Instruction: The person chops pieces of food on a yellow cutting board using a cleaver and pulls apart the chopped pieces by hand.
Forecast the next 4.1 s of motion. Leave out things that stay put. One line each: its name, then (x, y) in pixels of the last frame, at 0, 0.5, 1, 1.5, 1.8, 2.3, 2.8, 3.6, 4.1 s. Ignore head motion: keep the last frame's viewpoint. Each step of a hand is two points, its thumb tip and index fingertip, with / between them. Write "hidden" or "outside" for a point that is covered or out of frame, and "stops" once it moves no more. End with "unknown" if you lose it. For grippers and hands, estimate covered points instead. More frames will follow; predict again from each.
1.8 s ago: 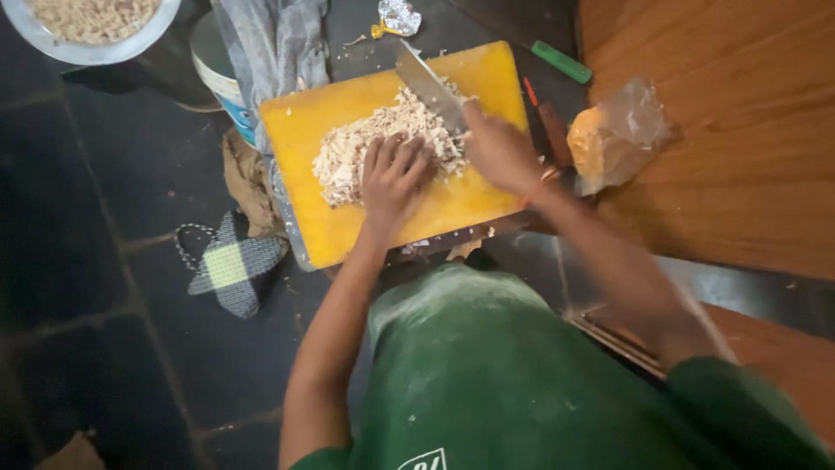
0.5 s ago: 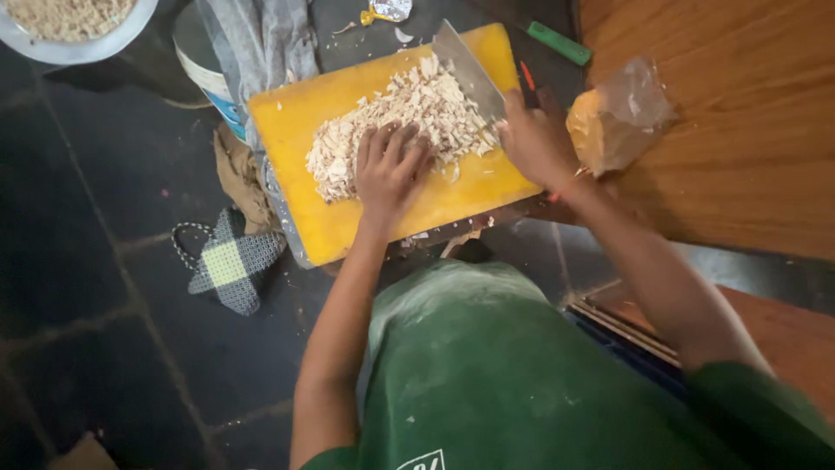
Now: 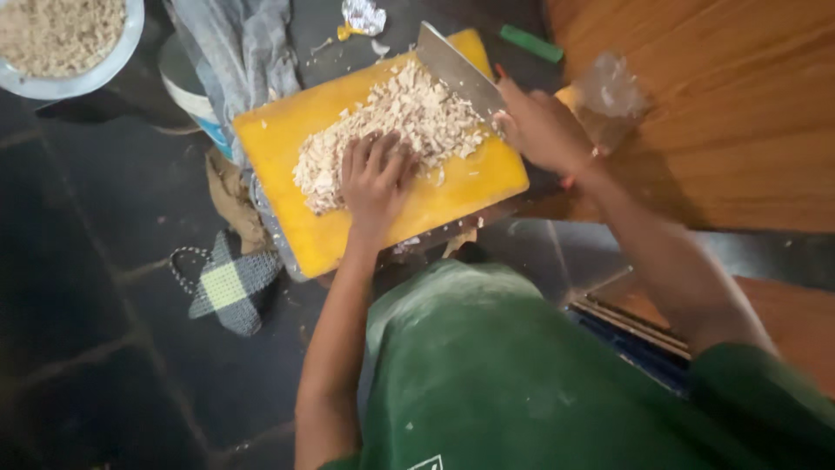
steel cleaver: (461, 72) (458, 82) (429, 52) (423, 70) (419, 36) (397, 58) (391, 28) (407, 58) (405, 71)
right hand: (503, 120)/(508, 96) (489, 130)/(495, 106) (465, 90)/(468, 71) (468, 109)/(469, 94) (474, 91)/(481, 64) (447, 91)/(452, 72) (451, 69)/(460, 46) (454, 87)/(458, 64) (453, 97)/(455, 72)

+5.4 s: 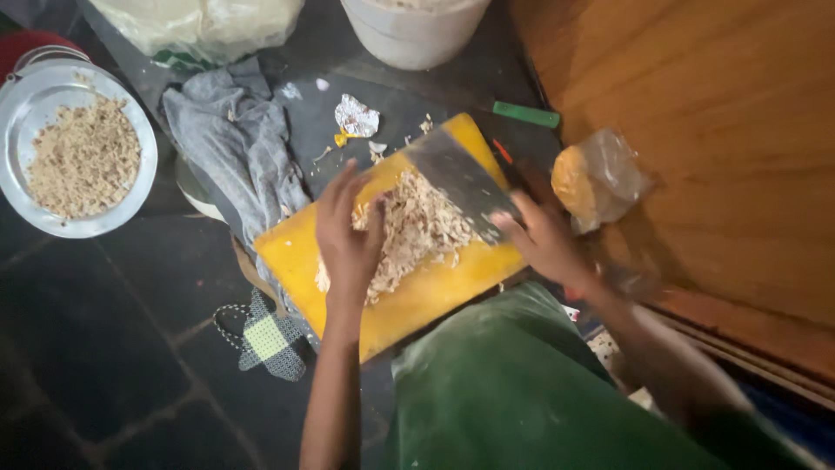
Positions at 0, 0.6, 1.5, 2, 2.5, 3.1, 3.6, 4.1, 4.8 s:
steel cleaver: (459, 180) (509, 190) (385, 241) (415, 217) (434, 223) (433, 218) (444, 226) (445, 200) (395, 238)
pile of chopped pale food: (407, 232) (401, 242) (382, 258) (395, 249) (386, 254) (395, 257) (395, 257) (395, 257) (406, 271)
small white scrap: (377, 150) (377, 150) (377, 150) (377, 150) (377, 150) (357, 161) (355, 133) stops
left hand: (378, 198)/(369, 178) (404, 137)/(411, 132) (316, 279)/(288, 253) (368, 241)/(361, 207) (346, 196)/(350, 172) (357, 183)/(362, 174) (364, 206)/(380, 192) (372, 216)/(387, 205) (370, 282)/(341, 258)
right hand: (494, 218)/(499, 202) (527, 227)/(530, 218) (456, 258)/(424, 243) (471, 258)/(450, 233) (490, 250)/(466, 225) (497, 239)/(472, 218) (499, 241)/(500, 235) (496, 230)/(487, 220) (457, 239)/(435, 228)

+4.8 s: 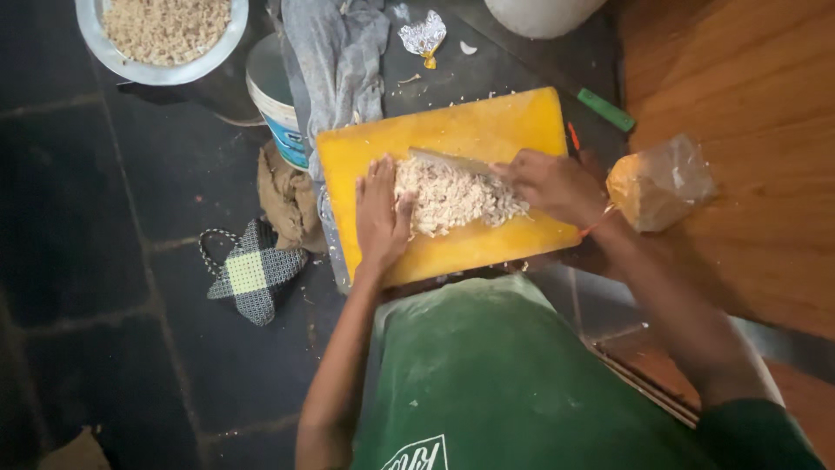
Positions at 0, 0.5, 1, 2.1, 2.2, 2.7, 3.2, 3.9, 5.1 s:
steel cleaver: (454, 162) (498, 139) (531, 108) (478, 110) (483, 102) (464, 118) (461, 115) (463, 122) (487, 104)
pile of chopped pale food: (453, 196) (474, 186) (468, 171) (446, 173) stops
left hand: (410, 194)/(391, 161) (469, 197)/(446, 142) (482, 195)/(455, 145) (474, 186)/(452, 160) (474, 186)/(451, 160) (467, 195)/(455, 159) (472, 193)/(460, 175) (460, 206)/(460, 174) (423, 206)/(397, 172)
right hand: (513, 186)/(497, 167) (523, 194)/(529, 178) (554, 178)/(571, 145) (515, 168)/(519, 138) (514, 170)/(522, 156) (482, 166)/(489, 138) (496, 159)/(495, 128) (490, 167)/(492, 139) (529, 171)/(538, 154)

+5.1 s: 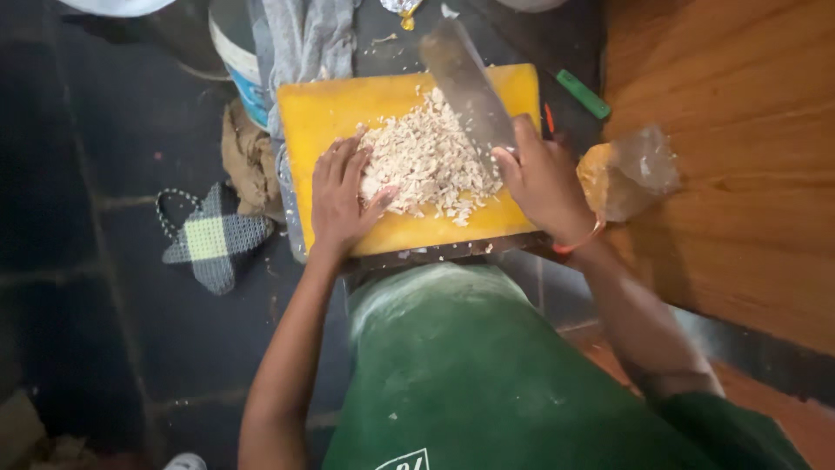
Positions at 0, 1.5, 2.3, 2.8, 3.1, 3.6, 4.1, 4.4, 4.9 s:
steel cleaver: (467, 86) (407, 82) (404, 100) (369, 123) (381, 102) (376, 116) (399, 116) (383, 113) (350, 114)
left hand: (393, 190)/(367, 151) (402, 190)/(399, 165) (401, 190)/(397, 172) (386, 192)/(378, 179) (385, 190)/(379, 180) (374, 171)/(363, 151) (380, 158)/(386, 148) (380, 151)/(377, 145) (362, 180)/(353, 168)
right hand: (505, 161)/(515, 144) (455, 148)/(463, 127) (439, 178)/(442, 153) (415, 163)/(414, 141) (423, 173)/(427, 144) (409, 165)/(413, 150) (436, 169)/(441, 149) (416, 164)/(422, 144) (404, 157)/(408, 136)

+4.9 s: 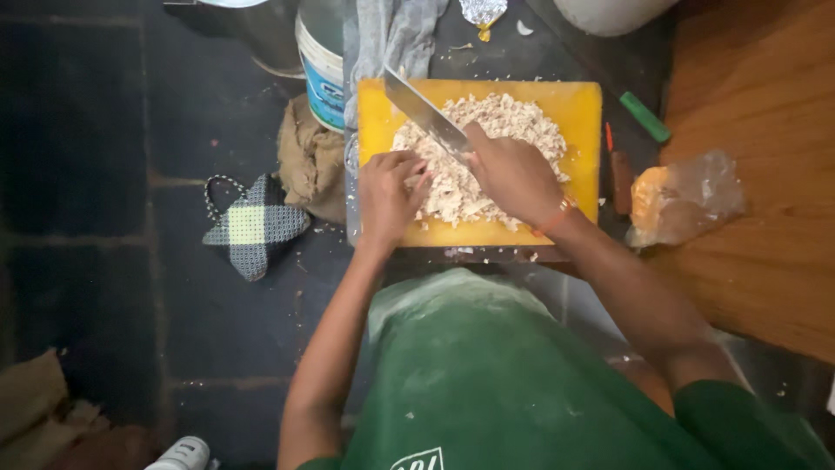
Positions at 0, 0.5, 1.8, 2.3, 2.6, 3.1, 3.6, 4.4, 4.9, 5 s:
steel cleaver: (427, 114) (417, 102) (420, 117) (405, 100) (398, 122) (408, 114) (404, 127) (409, 122) (398, 117) (391, 122)
left hand: (428, 177)/(421, 165) (412, 158)/(407, 153) (379, 192)/(365, 173) (381, 194)/(355, 167) (393, 204)/(381, 179) (414, 180)/(399, 170) (424, 167)/(413, 165) (407, 177)/(410, 165) stops
right hand: (473, 159)/(479, 140) (454, 162)/(463, 142) (461, 154)/(462, 149) (459, 158)/(466, 141) (451, 160)/(455, 141) (459, 165)/(468, 151) (441, 166)/(448, 153) (448, 161)/(453, 150) (452, 167)/(457, 152) (443, 170)/(448, 159)

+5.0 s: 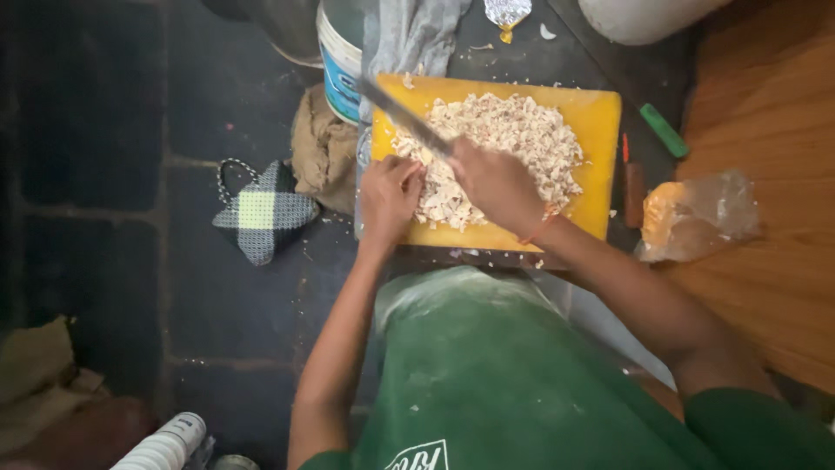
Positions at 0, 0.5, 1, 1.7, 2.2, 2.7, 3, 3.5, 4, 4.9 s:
steel cleaver: (406, 117) (404, 147) (406, 132) (422, 144) (633, 172) (511, 100) (475, 124) (512, 128) (513, 143) (467, 114)
pile of chopped pale food: (487, 157) (487, 157) (487, 157) (487, 157) (487, 157) (495, 185) (469, 184) (477, 163) (471, 180) (473, 172)
left hand: (421, 172)/(420, 166) (388, 208)/(387, 194) (355, 218)/(358, 208) (366, 147)/(357, 118) (428, 137)/(399, 89) (479, 150)/(478, 122) (447, 156)/(448, 134) (432, 104)/(432, 91) (473, 136)/(478, 110) (413, 141)/(391, 121)
right hand: (456, 167)/(461, 157) (457, 180)/(460, 172) (466, 164)/(470, 157) (468, 176)/(471, 160) (624, 209)/(631, 204) (541, 140)/(536, 140) (505, 183)/(505, 150) (563, 202)/(548, 162) (538, 216)/(532, 183) (522, 165)/(498, 133)

